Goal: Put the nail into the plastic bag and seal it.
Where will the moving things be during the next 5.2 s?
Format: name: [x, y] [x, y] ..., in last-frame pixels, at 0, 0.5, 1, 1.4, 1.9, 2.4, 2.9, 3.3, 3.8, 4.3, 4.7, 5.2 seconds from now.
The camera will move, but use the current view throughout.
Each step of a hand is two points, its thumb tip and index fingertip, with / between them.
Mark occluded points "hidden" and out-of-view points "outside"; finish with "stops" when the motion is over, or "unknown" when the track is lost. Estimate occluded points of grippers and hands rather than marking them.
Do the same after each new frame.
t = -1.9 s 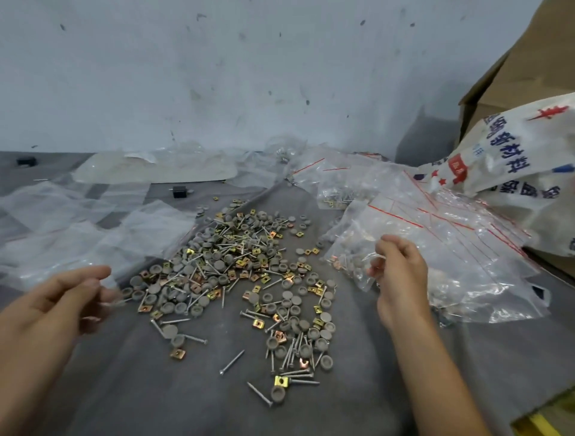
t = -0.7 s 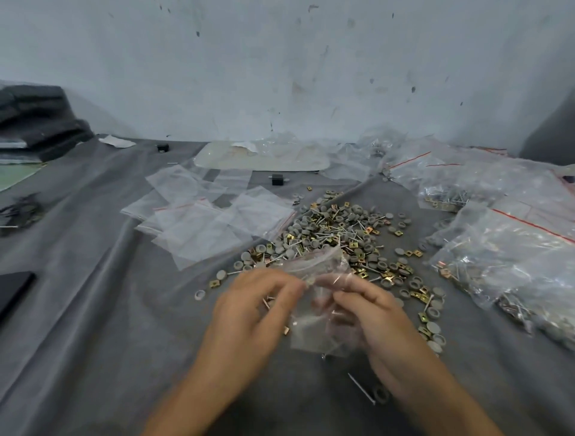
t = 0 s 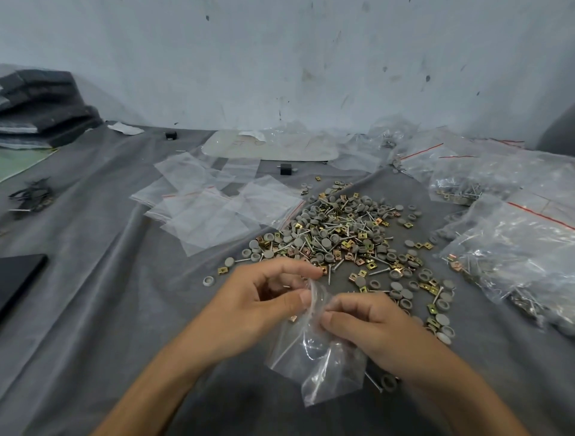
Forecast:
small clear zip bag: [319, 346] [333, 345] [331, 340] [324, 339] [217, 229] [222, 267] [230, 274] [232, 274] [251, 271] [274, 276] stops
left hand: [310, 295]/[320, 275] [307, 309]/[311, 294] [302, 295]/[309, 282] [300, 292]/[297, 267] [181, 217]/[204, 192] [237, 276]/[258, 258] [266, 284]/[272, 263] [267, 283]/[276, 267] [282, 292]/[282, 266] [283, 280]/[293, 276] [286, 279]/[296, 272] [293, 293]/[308, 278]
right hand: [317, 315]/[312, 331] [334, 307]/[332, 326] [338, 309]/[340, 331] [340, 307]/[336, 329] [396, 255]/[391, 263] [367, 298]/[362, 285] [371, 295]/[368, 291] [363, 297]/[356, 290] [340, 289]/[340, 292] [340, 280]/[340, 286] [360, 317]/[371, 318] [344, 286]/[345, 297]

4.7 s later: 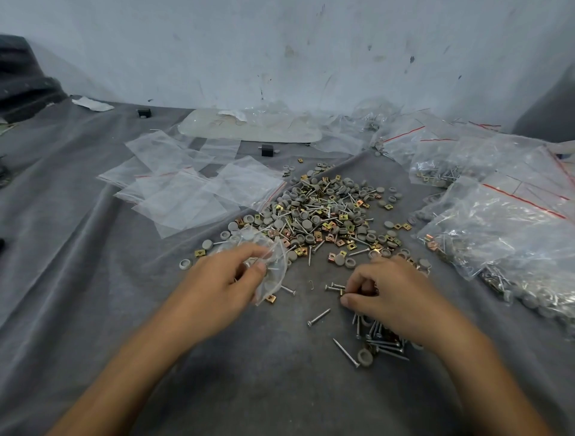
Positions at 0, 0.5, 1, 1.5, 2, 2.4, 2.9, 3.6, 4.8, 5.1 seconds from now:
left hand: [264, 260]/[275, 252] [271, 274]/[288, 259] [267, 277]/[291, 260] [267, 274]/[292, 262] [266, 275]/[290, 260] [266, 279]/[290, 262] [266, 277]/[292, 263] [266, 277]/[292, 260] [263, 275]/[288, 257] [262, 274]/[288, 259]
right hand: [339, 296]/[350, 296] [323, 265]/[324, 276] [306, 276]/[313, 290] [359, 373]/[345, 336] [363, 264]/[363, 266] [355, 276]/[347, 273] [353, 259]/[351, 260] [351, 260]/[351, 262] [279, 286]/[288, 282] [343, 239]/[339, 243]

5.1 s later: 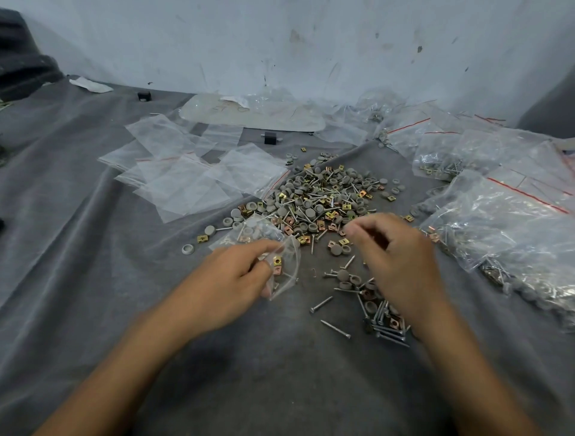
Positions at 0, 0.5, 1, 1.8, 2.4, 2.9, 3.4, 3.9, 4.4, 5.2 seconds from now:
small clear zip bag: [259, 243] [261, 242] [261, 244] [261, 244] [261, 243] [259, 243] [258, 243] [259, 242] [262, 239] [182, 196]
square copper clip nut: hidden hidden hidden hidden hidden hidden [304, 252] [310, 276] stops
left hand: [267, 259]/[292, 246] [270, 262]/[295, 250] [269, 264]/[295, 251] [274, 263]/[299, 253] [271, 263]/[295, 250] [268, 261]/[291, 247] [270, 260]/[293, 247] [269, 262]/[292, 246] [266, 253]/[288, 245] [158, 164]/[182, 161]
right hand: [348, 227]/[344, 231] [363, 260]/[360, 257] [309, 265]/[306, 254] [360, 288]/[365, 285] [361, 283]/[365, 282] [353, 240]/[353, 245] [302, 257]/[293, 247] [316, 249]/[306, 249] [307, 248]/[297, 244] [325, 300]/[326, 296]

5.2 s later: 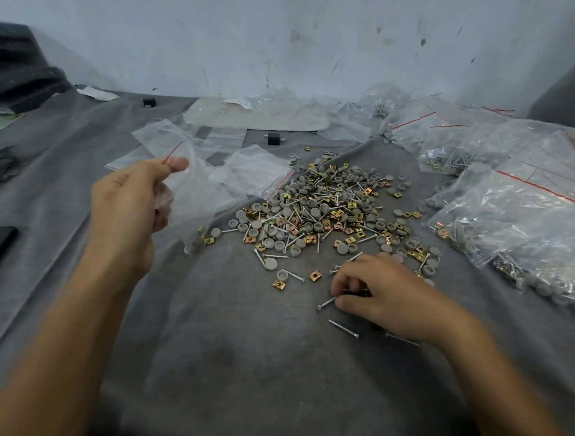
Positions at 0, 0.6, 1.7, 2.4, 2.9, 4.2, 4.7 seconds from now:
small clear zip bag: [187, 200] [276, 252] [278, 249] [282, 250] [283, 247] [282, 250] [279, 242]
long silver nail: [327, 303] [312, 263] hidden hidden hidden hidden hidden
long silver nail: [343, 329] [343, 329] [343, 329] [343, 329] [340, 327] [308, 258] hidden
left hand: [163, 169]/[186, 165] [288, 260]/[312, 239] [280, 252]/[305, 233] [279, 254]/[305, 235] [280, 252]/[306, 232] [287, 252]/[310, 230] [281, 242]/[306, 227]
right hand: [332, 299]/[334, 295] [316, 264]/[321, 270] [325, 259]/[325, 256] [317, 254]/[315, 247] [337, 335]/[327, 317] [311, 257]/[305, 247] [342, 282]/[348, 281]

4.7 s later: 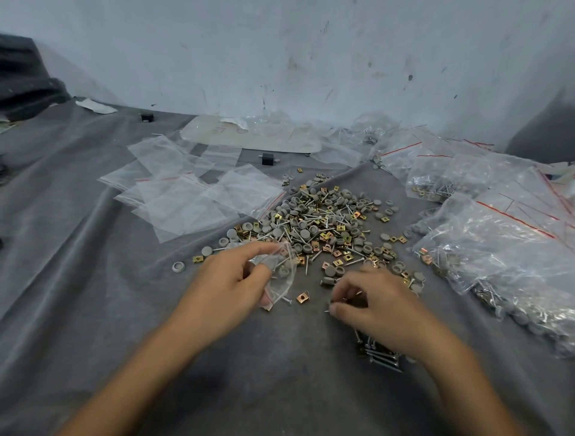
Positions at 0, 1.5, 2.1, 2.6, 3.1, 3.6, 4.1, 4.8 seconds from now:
left hand: [269, 265]/[294, 250] [277, 280]/[298, 260] [269, 276]/[292, 255] stops
right hand: [328, 305]/[334, 304] [297, 284]/[299, 289] [320, 278]/[318, 268] [332, 277]/[327, 277] [347, 263]/[342, 268] [307, 284]/[296, 272] [354, 344]/[347, 316] [346, 284]/[341, 292]

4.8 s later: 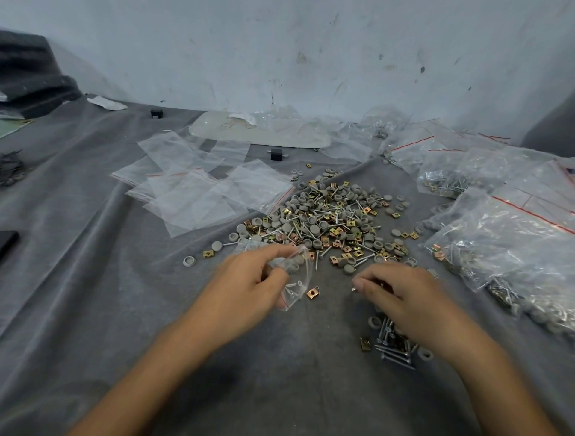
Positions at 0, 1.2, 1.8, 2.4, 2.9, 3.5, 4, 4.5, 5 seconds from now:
small clear zip bag: [279, 264] [184, 229] [216, 233] [265, 264] [268, 261] [278, 263] stops
left hand: [280, 267]/[304, 247] [155, 220]/[153, 214] [205, 223]/[224, 211] [297, 285]/[326, 264] [286, 275]/[308, 263] [276, 276]/[302, 260] [277, 275]/[302, 260] [279, 278]/[304, 262] [282, 277]/[305, 262]
right hand: [357, 280]/[352, 288] [359, 281]/[348, 272] [356, 280]/[351, 283] [317, 278]/[309, 275] [303, 287]/[287, 274] [377, 268]/[380, 259] [371, 269]/[370, 261] [376, 259]/[376, 254] [352, 249]/[343, 256]

